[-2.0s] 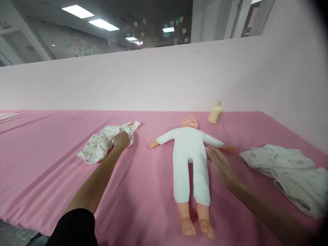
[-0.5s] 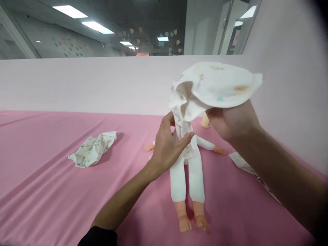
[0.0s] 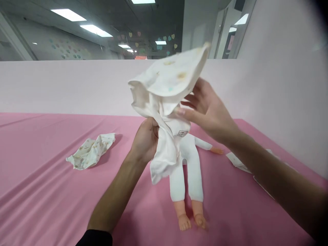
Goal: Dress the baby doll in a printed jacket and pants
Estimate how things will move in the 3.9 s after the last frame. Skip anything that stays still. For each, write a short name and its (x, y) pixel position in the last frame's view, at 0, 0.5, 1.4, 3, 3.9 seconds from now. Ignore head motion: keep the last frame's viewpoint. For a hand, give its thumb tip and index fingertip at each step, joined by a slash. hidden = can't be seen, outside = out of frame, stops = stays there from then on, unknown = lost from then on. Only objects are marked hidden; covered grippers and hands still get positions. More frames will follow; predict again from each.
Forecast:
white printed baby jacket: (165, 106) (169, 141) (192, 159) (171, 198) (156, 168)
left hand: (162, 121)/(163, 126) (154, 117)/(161, 117) (169, 143)/(170, 124) (120, 145)/(119, 142) (136, 144)/(135, 146)
right hand: (180, 108)/(181, 75) (177, 129)/(177, 136) (181, 115)/(171, 119) (220, 142)/(241, 150) (181, 133)/(185, 137)

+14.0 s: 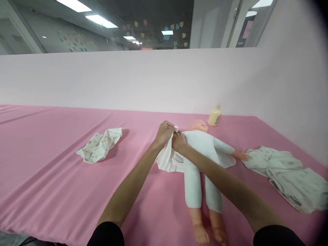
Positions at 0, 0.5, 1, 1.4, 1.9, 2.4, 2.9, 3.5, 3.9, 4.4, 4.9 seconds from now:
white printed baby jacket: (174, 154) (176, 156) (178, 149) (179, 144) (178, 146) (176, 147) (175, 147) (177, 143) (176, 146) (180, 151) (191, 151)

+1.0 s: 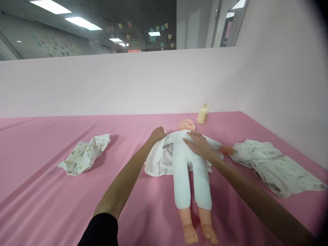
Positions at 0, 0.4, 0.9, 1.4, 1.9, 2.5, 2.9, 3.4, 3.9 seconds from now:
white printed baby jacket: (167, 151) (169, 146) (167, 148) (166, 149) (164, 149) (166, 145) (166, 148) (169, 153) (177, 152)
right hand: (185, 139)/(187, 133) (184, 139)/(186, 134) (185, 140)/(186, 134) (178, 139)/(178, 136) (171, 142)/(171, 137) (172, 142)/(170, 133) (172, 143)/(171, 138) (210, 144)/(211, 143) (221, 149)/(226, 145)

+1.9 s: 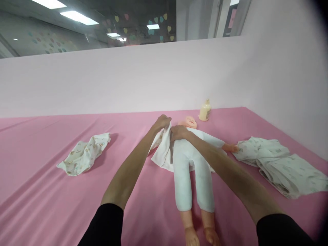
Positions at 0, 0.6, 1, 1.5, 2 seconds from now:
white printed baby jacket: (165, 148) (167, 144) (166, 147) (170, 152) (178, 152)
left hand: (172, 120)/(166, 121) (171, 117)/(168, 119) (172, 122)/(170, 124) (183, 131)/(179, 133) (199, 130)/(194, 129)
right hand: (172, 141)/(172, 135) (173, 141)/(171, 131) (173, 141)/(172, 136) (213, 142)/(214, 141) (224, 147)/(230, 143)

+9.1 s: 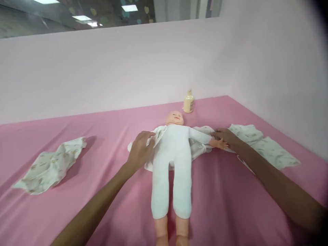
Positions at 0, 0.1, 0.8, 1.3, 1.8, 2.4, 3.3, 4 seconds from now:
white printed baby jacket: (192, 143) (193, 143) (203, 142) (201, 144) (197, 145) (203, 145) (200, 145) (201, 145)
left hand: (153, 139)/(155, 136) (180, 142)/(182, 138) (207, 133)/(206, 129) (205, 127)/(200, 126) (205, 129)/(209, 119) (204, 133)/(205, 127) (202, 132)/(201, 132) (194, 135)/(196, 133)
right hand: (211, 133)/(217, 137) (212, 132)/(219, 136) (229, 121)/(231, 124) (222, 129)/(223, 132) (201, 129)/(203, 127) (216, 124)/(219, 126) (206, 126)/(204, 126) (209, 137)/(217, 138)

